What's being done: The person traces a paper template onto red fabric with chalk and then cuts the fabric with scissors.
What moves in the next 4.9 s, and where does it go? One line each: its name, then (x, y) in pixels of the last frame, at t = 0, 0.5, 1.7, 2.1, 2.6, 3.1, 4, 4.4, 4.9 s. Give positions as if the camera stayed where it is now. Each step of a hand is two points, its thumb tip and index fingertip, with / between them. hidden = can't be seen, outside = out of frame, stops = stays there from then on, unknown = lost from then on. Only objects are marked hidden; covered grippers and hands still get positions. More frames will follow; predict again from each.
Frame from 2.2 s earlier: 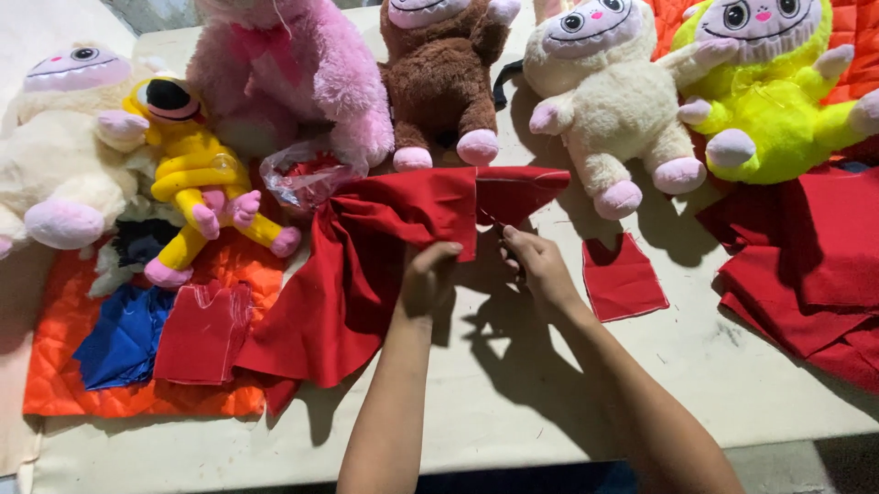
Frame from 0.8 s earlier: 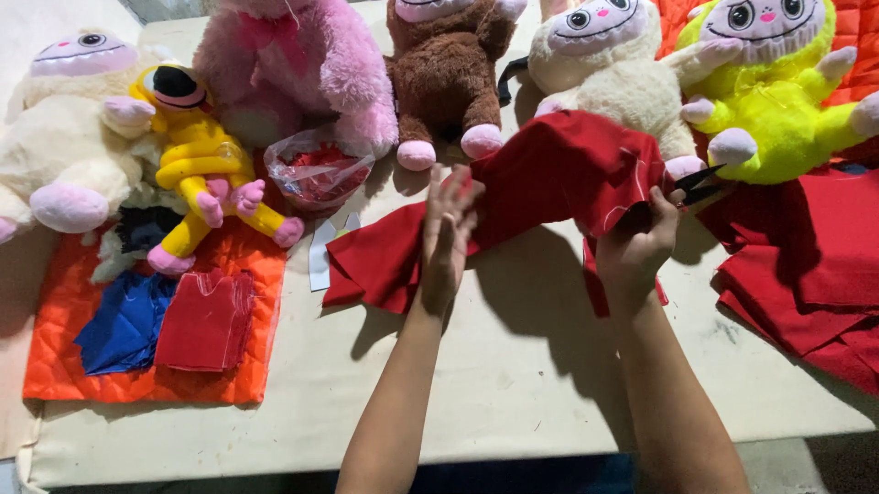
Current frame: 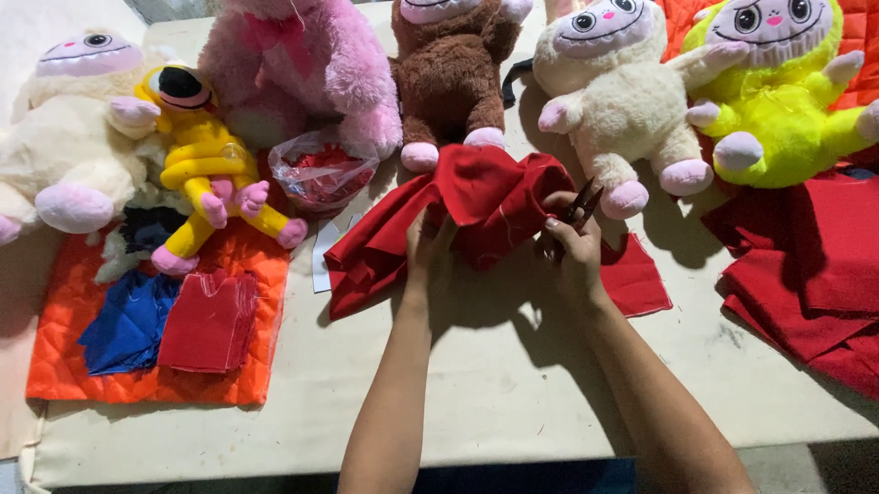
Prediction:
large chalk-marked red fabric: (453, 206) (454, 221) (429, 219) (444, 218) (451, 223) (440, 230) (428, 224) stops
small black scissors: (580, 209) hidden (525, 227) (617, 190) (617, 196) (487, 245) (482, 257) (507, 248) (553, 219)
left hand: (452, 213)/(453, 207) (462, 214)/(455, 224) (412, 211)/(423, 202) (450, 224)/(426, 205) (470, 235)/(462, 185) (436, 209)/(434, 180) (454, 207)/(429, 171) (454, 213)/(419, 176) (486, 244)/(493, 215)
right hand: (545, 219)/(549, 206) (555, 198)/(561, 191) (499, 219)/(509, 237) (577, 186)/(584, 191) (579, 186)/(588, 179) (492, 257)/(482, 226) (472, 268)/(475, 241) (498, 242)/(504, 202) (533, 224)/(538, 198)

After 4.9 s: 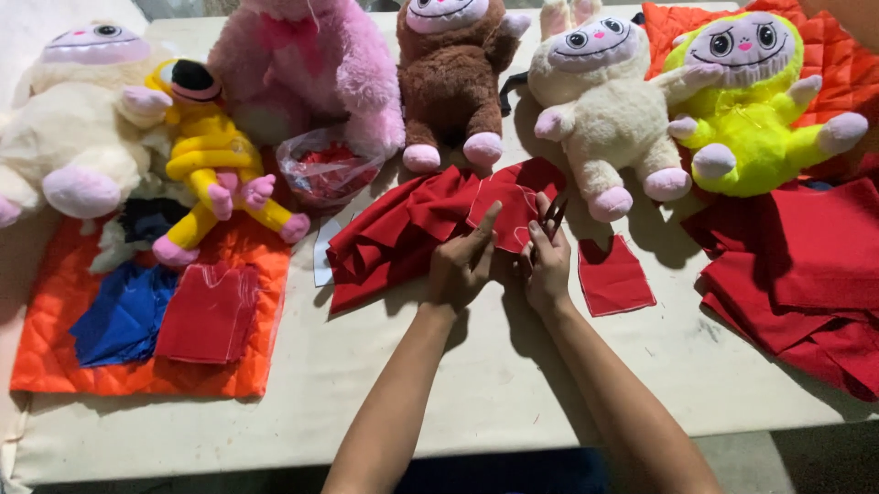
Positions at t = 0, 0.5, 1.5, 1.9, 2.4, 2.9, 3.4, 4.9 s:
small black scissors: (552, 217) (527, 227) (503, 258) (502, 258) (502, 258) (505, 258) (506, 257) (504, 237)
left hand: (491, 237)/(500, 209) (489, 226)/(481, 197) (491, 232)/(476, 188) (493, 235)/(476, 189) (494, 238)/(470, 185) (496, 238)/(469, 185) (502, 238)/(470, 184) (490, 224)/(483, 193)
right hand: (533, 221)/(538, 197) (535, 226)/(513, 209) (500, 241)/(492, 258) (502, 241)/(492, 261) (500, 240)/(497, 264) (501, 234)/(508, 263) (502, 234)/(507, 261) (493, 256)/(506, 195)

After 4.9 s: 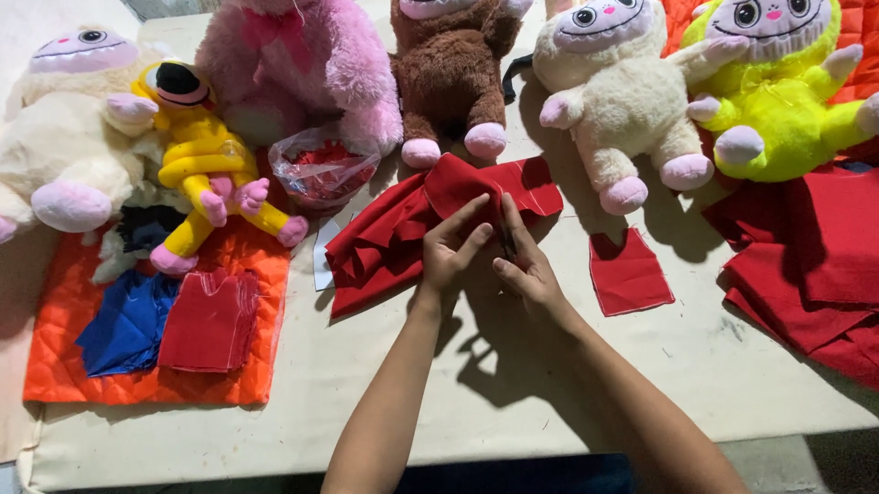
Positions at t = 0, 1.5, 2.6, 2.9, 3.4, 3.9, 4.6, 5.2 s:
small black scissors: (507, 239) (502, 253) (504, 255) (505, 257) (500, 262) (497, 264) (497, 264) (500, 277)
left hand: (492, 226)/(484, 193) (489, 234)/(482, 202) (489, 240)/(484, 206) (490, 246)/(488, 210) (491, 268)/(492, 230) (483, 272)/(493, 234) (484, 274)/(487, 232) (479, 289)/(495, 253)
right hand: (495, 260)/(508, 195) (506, 235)/(500, 264) (508, 233)/(500, 262) (507, 237)/(502, 266) (502, 246)/(505, 278) (505, 251)/(510, 282) (501, 248)/(505, 280) (499, 266)/(510, 296)

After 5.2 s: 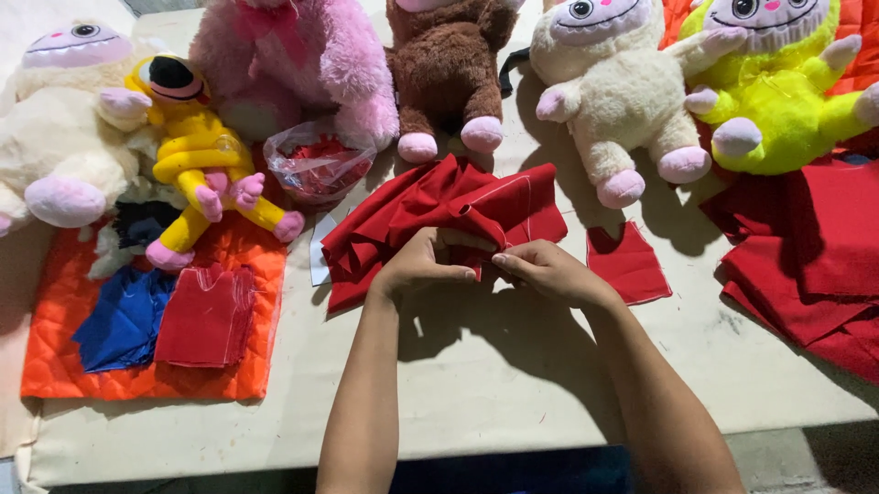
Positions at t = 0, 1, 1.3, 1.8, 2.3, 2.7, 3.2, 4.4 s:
small black scissors: (501, 269) (504, 271) (526, 262) (507, 231) (513, 220) (513, 221) (522, 220) (499, 261)
small red fabric scrap: hidden (471, 275) (461, 257) (410, 214) (359, 172) hidden hidden hidden
left hand: (481, 280)/(497, 244) (480, 291)/(499, 246) (469, 270)/(479, 218) (431, 208)/(405, 171) (361, 170)/(351, 163) (351, 138)/(354, 140) (457, 207)/(441, 198) (482, 223)/(451, 196)
right hand: (501, 258)/(512, 287) (501, 256)/(511, 288) (520, 240)/(522, 267) (505, 247)/(499, 218) (509, 231)/(502, 215) (509, 232)/(501, 215) (517, 229)/(509, 214) (497, 242)/(499, 265)

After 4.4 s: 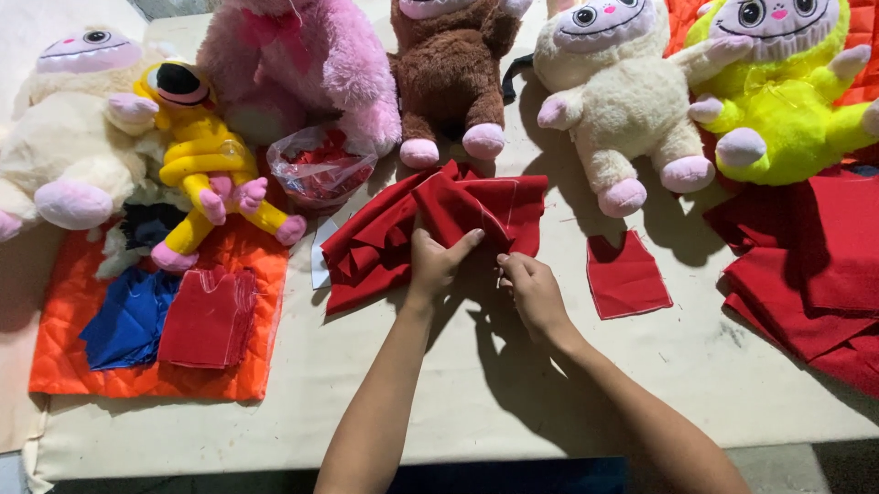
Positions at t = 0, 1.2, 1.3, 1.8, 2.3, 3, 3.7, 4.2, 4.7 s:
small black scissors: (503, 273) (514, 277) (512, 277) (513, 268) (513, 266) (516, 272) stops
left hand: (486, 235)/(456, 207) (495, 237)/(441, 179) (496, 238)/(441, 182) (480, 234)/(416, 182) (488, 226)/(429, 185) (492, 229)/(447, 196) (496, 224)/(451, 189) stops
right hand: (502, 255)/(503, 278) (510, 251)/(510, 279) (509, 250)/(507, 276) (506, 239)/(500, 266) (512, 243)/(503, 263) (511, 241)/(510, 271) (516, 243)/(515, 273) (518, 240)/(514, 269) (523, 240)/(518, 270)

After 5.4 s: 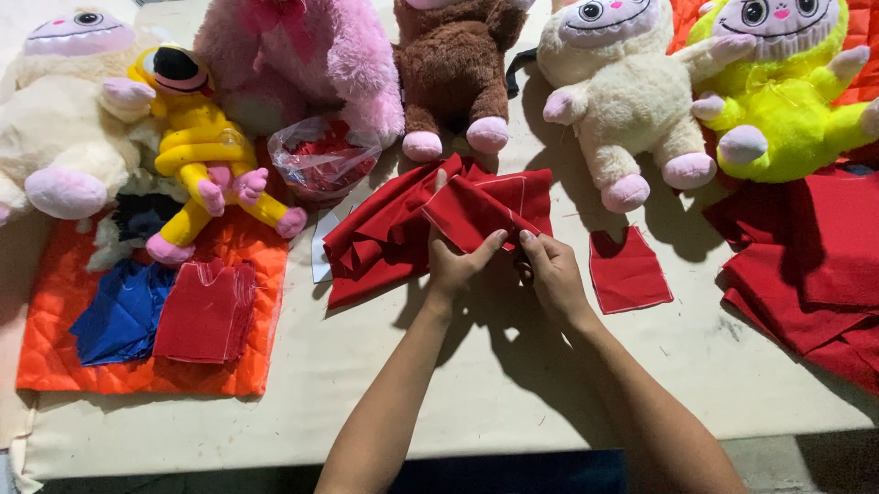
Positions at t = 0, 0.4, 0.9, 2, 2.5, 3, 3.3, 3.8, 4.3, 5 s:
small black scissors: (523, 263) (526, 265) (532, 265) (535, 265) (516, 271) (500, 290) (500, 279) (525, 249) stops
left hand: (504, 219)/(458, 179) (511, 227)/(464, 184) (521, 242)/(464, 185) (526, 243)/(473, 190) (481, 219)/(452, 197) (428, 208)/(423, 206) (441, 203)/(427, 184) (447, 219)/(461, 189) (447, 204)/(400, 211) (482, 214)/(467, 191)
right hand: (522, 229)/(524, 265) (528, 233)/(524, 265) (537, 235)/(529, 258) (537, 230)/(532, 257) (514, 243)/(515, 266) (471, 294)/(471, 231) (470, 290)/(480, 219) (498, 262)/(519, 195) (492, 268)/(508, 202) (492, 267)/(507, 203)

